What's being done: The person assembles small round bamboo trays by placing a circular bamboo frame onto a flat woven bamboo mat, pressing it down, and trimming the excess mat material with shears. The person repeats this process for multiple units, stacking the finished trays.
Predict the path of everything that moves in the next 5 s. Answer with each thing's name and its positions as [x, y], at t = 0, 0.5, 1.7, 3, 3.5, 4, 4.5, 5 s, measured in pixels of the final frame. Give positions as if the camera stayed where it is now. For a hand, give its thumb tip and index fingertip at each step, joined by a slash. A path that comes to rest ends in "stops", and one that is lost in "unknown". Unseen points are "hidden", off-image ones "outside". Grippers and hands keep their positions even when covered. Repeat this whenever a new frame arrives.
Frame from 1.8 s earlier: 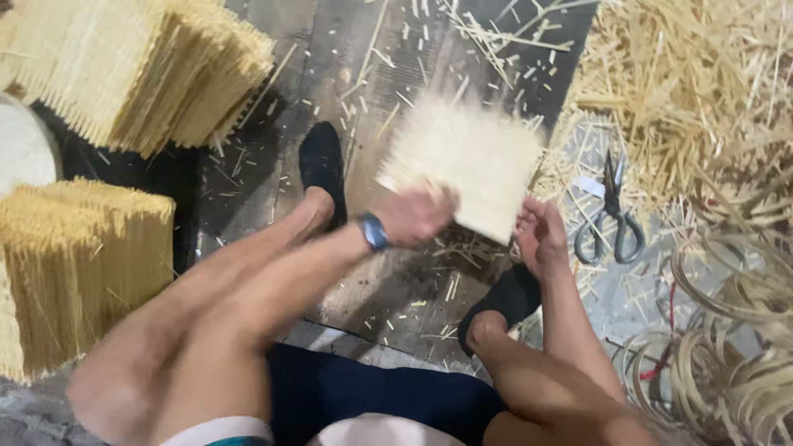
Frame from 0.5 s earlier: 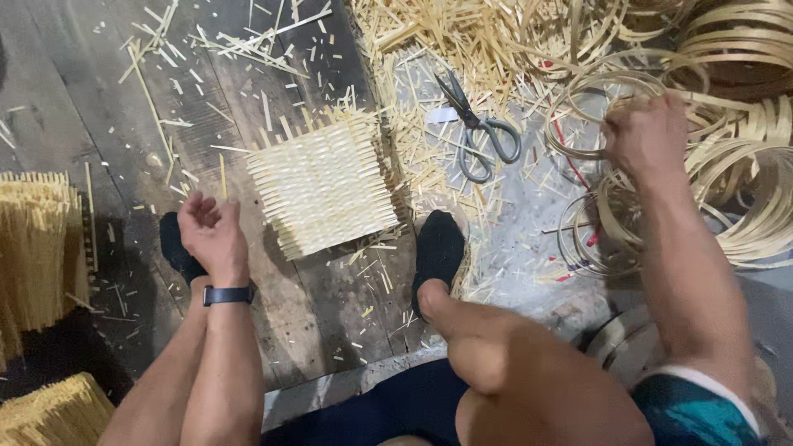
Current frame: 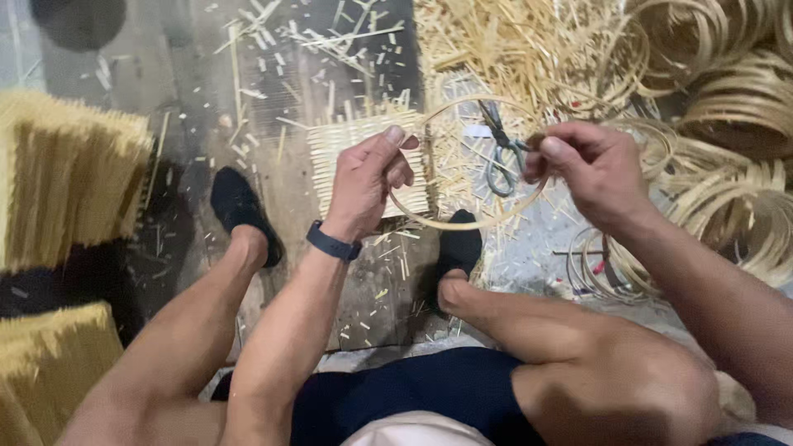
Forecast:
thin bamboo ring: [471, 162] [414, 242] [652, 45] hidden hidden hidden hidden hidden
thin bamboo ring: hidden hidden hidden [558, 146] [406, 141] [394, 184] [361, 143] [373, 237]
left hand: [399, 130]/[420, 143] [373, 141]/[424, 148] [345, 160]/[349, 159] [396, 155]/[401, 147] [316, 138]/[341, 141] [312, 145]/[337, 156] [285, 143]/[307, 155] [318, 129]/[352, 143]
right hand: [536, 147]/[527, 139] [387, 199]/[382, 192] [675, 4]/[675, 1] [579, 184]/[559, 181] [495, 129]/[497, 90] [425, 93]/[430, 131] [413, 141]/[418, 124] [369, 202]/[351, 193]

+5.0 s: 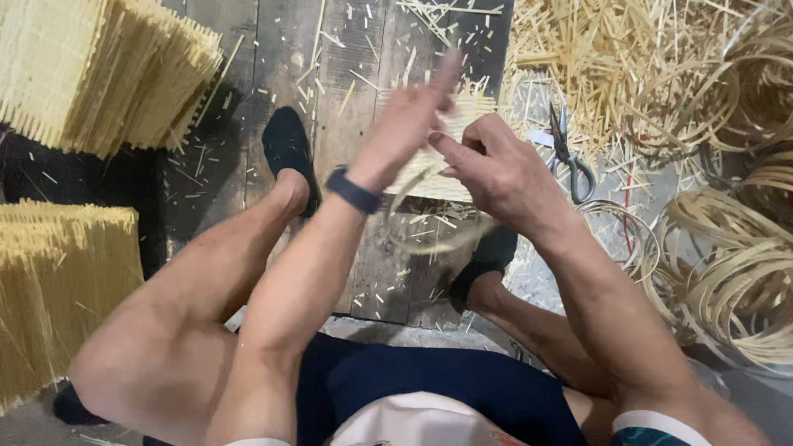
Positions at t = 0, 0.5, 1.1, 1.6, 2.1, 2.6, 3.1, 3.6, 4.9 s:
thin bamboo ring: [444, 198] [479, 214] [467, 145] [441, 142] [430, 157] [430, 157] [429, 159] [429, 167] [431, 158]
left hand: [436, 73]/[443, 105] [457, 96]/[456, 156] [409, 89]/[413, 116] [390, 103]/[393, 121] [385, 153]/[381, 142] [385, 146]/[381, 143] [385, 149]/[379, 144] [384, 150]/[380, 146] [430, 110]/[430, 113]
right hand: [452, 162]/[442, 147] [448, 158]/[468, 136] [549, 112]/[523, 139] [499, 134]/[495, 144] [473, 156]/[479, 150] [472, 156]/[477, 151] [471, 161]/[477, 156] [476, 164]/[481, 164] [420, 206]/[420, 221]

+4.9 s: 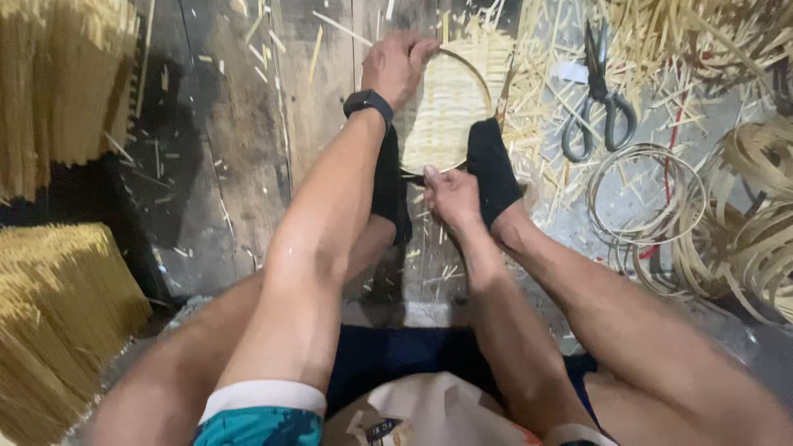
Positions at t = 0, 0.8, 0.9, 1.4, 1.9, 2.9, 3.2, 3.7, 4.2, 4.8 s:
woven bamboo mat: [444, 105] [444, 105] [444, 105] [444, 105] [478, 60] hidden hidden hidden hidden hidden
thin bamboo ring: [436, 109] [433, 118] [430, 115] [425, 120] [479, 68] [444, 122] [450, 140] [439, 149] [442, 140] [452, 139]
round wooden mold: hidden hidden hidden hidden [477, 92] [444, 125] [450, 141] [437, 153] [442, 140] [452, 139]
metal shears: [597, 93] [597, 93] [597, 93] [597, 93] [597, 93] [597, 93] [597, 93] [582, 112] [560, 165] [515, 126]
left hand: [430, 44]/[430, 45] [428, 52]/[407, 33] [420, 51]/[395, 29] [375, 94]/[376, 103] [440, 98]/[436, 58] [325, 127]/[323, 116] [383, 104]/[383, 93] [451, 118]/[440, 99] [447, 137]/[407, 97] [463, 175]/[450, 101]
right hand: [429, 170]/[431, 187] [466, 12]/[446, 21] [445, 6]/[428, 19] [394, 57]/[421, 60] [691, 98]/[697, 89] [418, 152]/[415, 110] [438, 147]/[442, 112] [566, 156]/[597, 134] [543, 181]/[569, 170] [521, 146]/[547, 135]

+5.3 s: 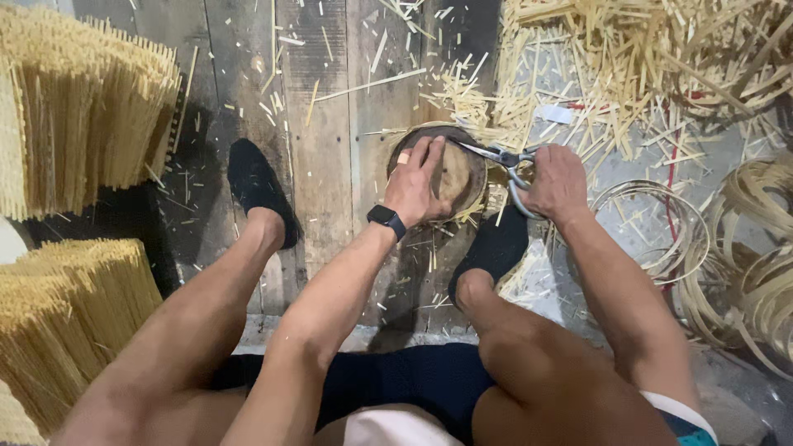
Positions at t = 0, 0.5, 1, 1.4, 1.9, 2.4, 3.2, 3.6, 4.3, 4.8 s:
metal shears: [508, 161] [516, 165] [518, 166] [499, 158] [506, 158] [504, 154] [497, 150] [493, 148] [488, 147] [506, 149]
left hand: [446, 206]/[440, 136] [443, 213]/[448, 143] [441, 211]/[441, 143] [447, 210]/[443, 143] [435, 214]/[455, 157] [452, 203]/[424, 139] [441, 208]/[425, 141] [432, 209]/[434, 144] [439, 211]/[446, 147] [417, 213]/[454, 163]
right hand: [513, 178]/[540, 164] [509, 181]/[534, 181] [504, 185]/[528, 192] [515, 177]/[537, 164] [519, 175]/[544, 170] [515, 170]/[540, 160] [516, 164]/[538, 154] [518, 159]/[534, 148] [503, 170]/[532, 151] [516, 165]/[545, 158]

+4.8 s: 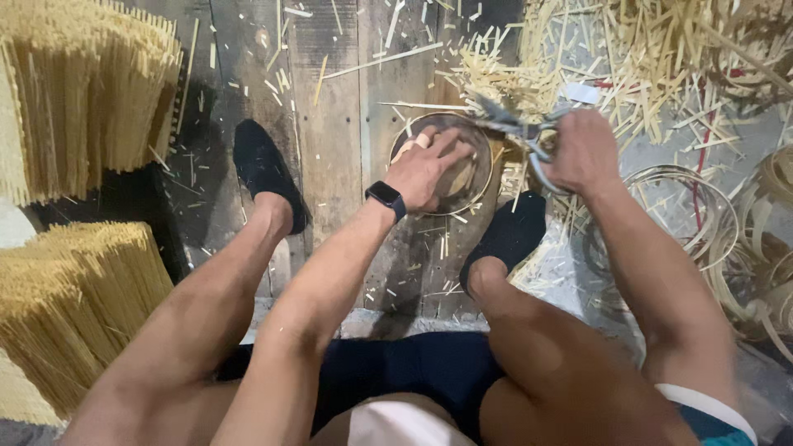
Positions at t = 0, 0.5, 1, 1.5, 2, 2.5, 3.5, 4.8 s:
woven bamboo mat: hidden hidden hidden hidden hidden hidden [391, 98] outside
thin bamboo ring: [442, 164] [441, 165] [458, 172] [458, 171] [456, 172] [447, 151] [391, 98] outside
round wooden mold: [442, 165] [453, 171] [453, 171] [453, 171] [455, 172] [447, 151] [505, 164] [436, 136]
metal shears: [525, 131] [586, 111] [618, 99] stops
left hand: [428, 199]/[469, 147] [447, 157]/[438, 109] [463, 133]/[460, 121] [414, 144]/[408, 143] [412, 162]/[410, 163] [427, 191]/[431, 192] [351, 115]/[356, 120] outside
right hand: [534, 148]/[566, 141] [570, 137]/[605, 123] [495, 161]/[502, 158] [504, 169]/[518, 165] [505, 170]/[506, 174] [484, 176]/[486, 183] [535, 164]/[523, 144] [505, 130]/[505, 129]

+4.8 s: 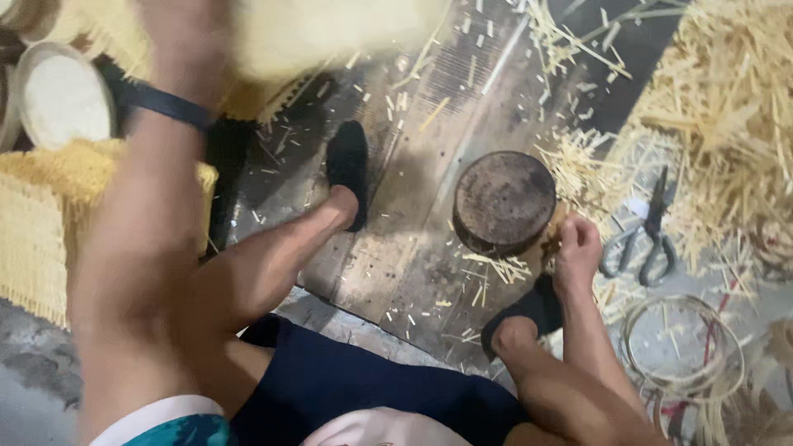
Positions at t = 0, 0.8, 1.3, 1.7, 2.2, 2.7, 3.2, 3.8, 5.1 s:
woven bamboo mat: [335, 31] [531, 204] [541, 209] stops
thin bamboo ring: hidden [687, 348] [687, 348] [703, 355] [749, 281] [625, 307] [637, 221] [572, 248] [525, 206]
left hand: outside [463, 192]/[456, 181] [436, 173]/[418, 152] [444, 150]/[429, 128] [631, 201]/[645, 194] [596, 216]/[600, 225] [542, 163]/[558, 170] [549, 159]/[532, 180] [477, 186]/[471, 182]
right hand: [568, 221]/[564, 220] [547, 231]/[565, 225] [647, 333]/[672, 333] [677, 368]/[680, 366] outside [724, 230]/[705, 270] [774, 222]/[689, 226] [683, 208]/[677, 251] [576, 216]/[584, 212]

